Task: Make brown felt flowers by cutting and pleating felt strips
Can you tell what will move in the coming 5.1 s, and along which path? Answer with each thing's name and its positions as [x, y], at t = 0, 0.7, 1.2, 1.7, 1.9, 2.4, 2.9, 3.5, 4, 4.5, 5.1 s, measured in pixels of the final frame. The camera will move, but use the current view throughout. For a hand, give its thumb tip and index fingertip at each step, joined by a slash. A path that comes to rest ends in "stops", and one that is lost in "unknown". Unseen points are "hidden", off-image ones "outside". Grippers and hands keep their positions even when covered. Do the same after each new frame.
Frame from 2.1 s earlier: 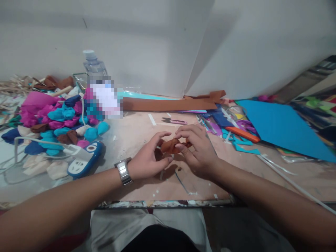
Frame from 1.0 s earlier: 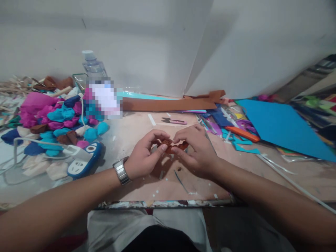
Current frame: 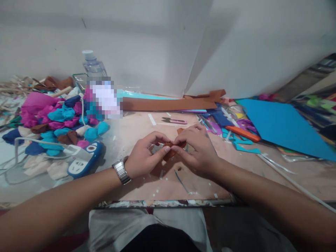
left hand: [170, 148]/[169, 143] [170, 150]/[170, 144] [169, 149]/[170, 142] [169, 150]/[172, 138] [169, 149]/[173, 138] [169, 152]/[178, 137] [169, 154]/[178, 132] [174, 157]/[172, 131] [169, 159]/[174, 139] [171, 150]/[172, 138] [170, 145]/[171, 145]

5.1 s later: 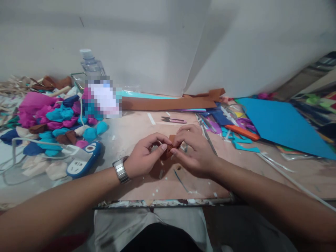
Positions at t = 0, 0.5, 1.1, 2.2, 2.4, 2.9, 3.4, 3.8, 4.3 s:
left hand: [169, 145]/[171, 145] [169, 147]/[169, 145] [167, 147]/[171, 143] [168, 158]/[171, 134] [168, 157]/[170, 135] [164, 156]/[170, 139] [169, 152]/[172, 137] [170, 156]/[173, 137] [171, 151]/[174, 137]
right hand: [172, 149]/[175, 149] [171, 150]/[175, 149] [171, 149]/[175, 148] [172, 147]/[169, 143] [172, 146]/[170, 143] [173, 145]/[171, 141] [169, 149]/[169, 145] [169, 149]/[170, 146] [169, 157]/[169, 148]

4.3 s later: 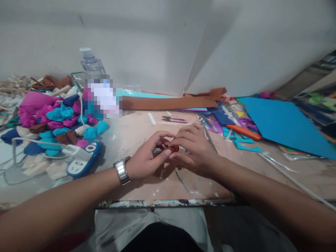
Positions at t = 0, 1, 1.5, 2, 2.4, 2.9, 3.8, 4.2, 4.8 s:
left hand: [172, 151]/[175, 137] [171, 147]/[172, 146] [169, 146]/[171, 139] [171, 151]/[175, 136] [171, 150]/[171, 135] [168, 143]/[170, 135] [168, 143]/[171, 142] [167, 142]/[168, 141] [167, 142]/[168, 141]
right hand: [169, 157]/[170, 148] [171, 149]/[176, 149] [172, 148]/[175, 146] [171, 149]/[168, 143] [171, 149]/[171, 143] [170, 149]/[172, 142] [172, 149]/[174, 147] [172, 149]/[174, 142] [173, 146]/[174, 141]

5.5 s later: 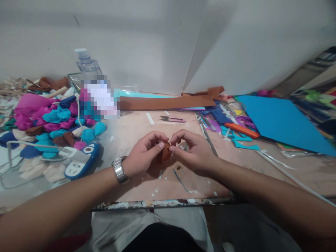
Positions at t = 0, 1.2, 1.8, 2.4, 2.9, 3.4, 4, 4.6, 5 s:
small pleated brown felt piece: [165, 151] [164, 148] [166, 147] [170, 146] [169, 147] [169, 147] [167, 145] [167, 148] [168, 149]
left hand: [167, 142]/[167, 141] [171, 155]/[170, 139] [172, 153]/[171, 151] [167, 145]/[165, 146] [166, 144]/[164, 148] [167, 145]/[167, 142] [168, 146]/[168, 139] [167, 142]/[166, 137] [169, 145]/[166, 138]
right hand: [170, 148]/[171, 144] [172, 147]/[166, 143] [171, 147]/[172, 145] [170, 148]/[172, 147] [171, 145]/[171, 145] [169, 151]/[169, 148] [170, 148]/[168, 139] [171, 147]/[167, 138] [168, 149]/[163, 143]

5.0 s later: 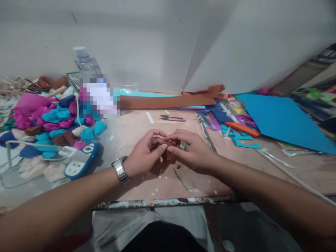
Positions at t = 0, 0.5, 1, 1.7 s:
left hand: [169, 144]/[166, 138] [174, 152]/[169, 140] [175, 155]/[173, 141] [173, 151]/[170, 133]
right hand: [168, 148]/[163, 142] [168, 147]/[166, 143] [168, 148]/[164, 138] [165, 149]/[168, 148]

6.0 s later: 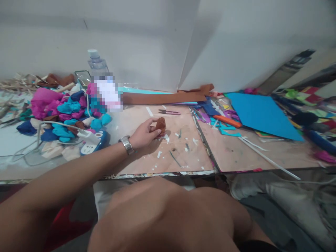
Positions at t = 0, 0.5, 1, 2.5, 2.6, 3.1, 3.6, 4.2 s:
left hand: [162, 131]/[162, 122] [163, 132]/[163, 122] [164, 129]/[162, 128] [168, 132]/[160, 138] [168, 132]/[161, 138] [164, 129]/[158, 136] [162, 128]/[159, 134] [163, 125]/[156, 133]

